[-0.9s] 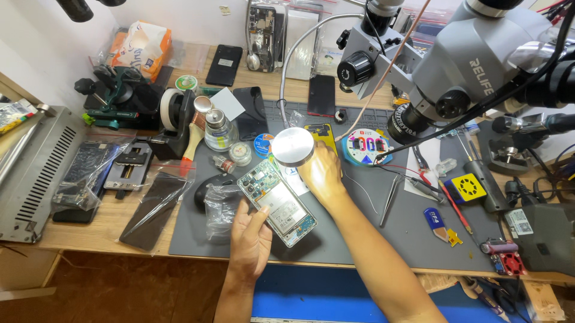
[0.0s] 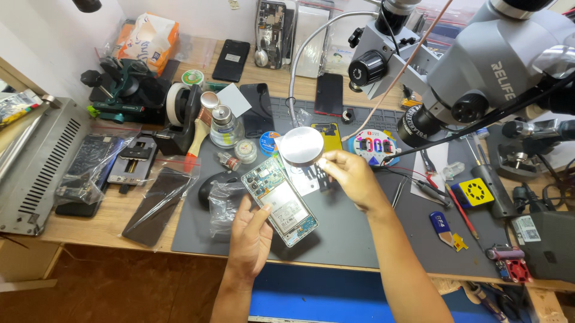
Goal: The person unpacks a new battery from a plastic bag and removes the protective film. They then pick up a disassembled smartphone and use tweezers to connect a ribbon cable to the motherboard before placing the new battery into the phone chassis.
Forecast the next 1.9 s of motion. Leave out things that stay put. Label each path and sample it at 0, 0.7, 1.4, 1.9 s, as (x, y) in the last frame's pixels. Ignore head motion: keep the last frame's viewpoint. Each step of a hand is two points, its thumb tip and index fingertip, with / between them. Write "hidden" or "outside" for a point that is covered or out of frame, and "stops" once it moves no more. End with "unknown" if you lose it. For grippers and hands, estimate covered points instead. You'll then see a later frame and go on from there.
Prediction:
disassembled smartphone chassis: (279, 202) (313, 201) (306, 201) (304, 202)
black ribbon cable: (322, 178) (333, 213) (316, 208) (315, 209)
left hand: (269, 205)/(267, 185) (309, 201)/(304, 185) (311, 192)/(298, 179) (312, 193)/(298, 179)
right hand: (321, 164)/(317, 166) (327, 199)/(328, 196) (321, 217)/(321, 203) (321, 214)/(319, 204)

